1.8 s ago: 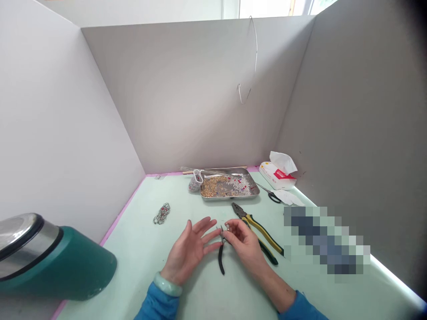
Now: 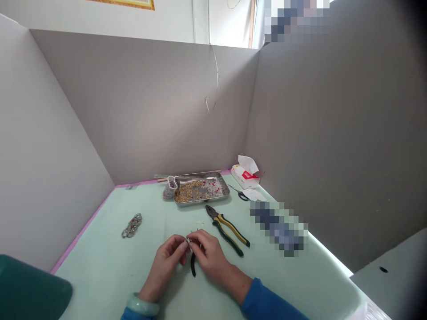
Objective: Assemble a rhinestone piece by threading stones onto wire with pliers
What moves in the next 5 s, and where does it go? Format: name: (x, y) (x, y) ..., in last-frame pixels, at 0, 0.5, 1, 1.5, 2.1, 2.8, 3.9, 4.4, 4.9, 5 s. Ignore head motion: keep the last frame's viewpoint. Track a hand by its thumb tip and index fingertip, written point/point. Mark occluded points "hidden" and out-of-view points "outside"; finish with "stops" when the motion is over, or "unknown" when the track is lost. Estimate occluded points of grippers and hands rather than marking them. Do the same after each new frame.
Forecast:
small rhinestone wire ring: (187, 241) (190, 245) (197, 249) (146, 228) (142, 224) (142, 224) hidden hidden hidden hidden
bunch of silver rhinestone rings: (132, 226) (132, 226) (132, 226) (132, 226) (132, 226) (132, 226) (129, 227) (128, 230) (160, 231) (163, 231)
left hand: (188, 242)/(189, 248) (188, 244)/(189, 258) (198, 251)/(199, 258) (139, 231)/(142, 230) (182, 268)/(187, 267) (144, 236)/(147, 234) (128, 235)/(125, 222) (130, 238)/(131, 221) (153, 239)/(153, 224) (154, 238)/(154, 225)
right hand: (193, 244)/(187, 242) (195, 248)/(191, 249) (203, 250)/(197, 249) (199, 255)/(191, 252) (191, 266)/(187, 268) (179, 236)/(178, 238) (129, 215)/(129, 211) (129, 233)/(124, 228) unknown

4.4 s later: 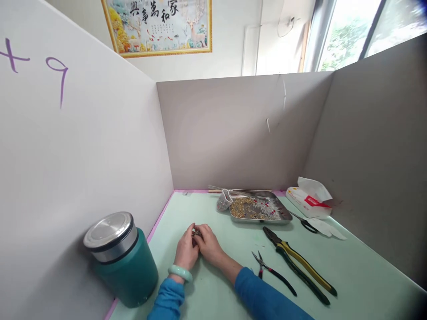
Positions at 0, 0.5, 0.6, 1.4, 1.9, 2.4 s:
bunch of silver rhinestone rings: (196, 233) (234, 242) (234, 243) (235, 243) (235, 242) (240, 218)
small clear bag of metal pieces: (224, 201) (224, 201) (224, 201) (227, 198) (220, 201) (223, 235)
left hand: (196, 241)/(195, 225) (226, 248)/(226, 233) (228, 248)/(227, 234) (229, 196)/(231, 197) (227, 194)/(224, 192) (227, 236)/(230, 221)

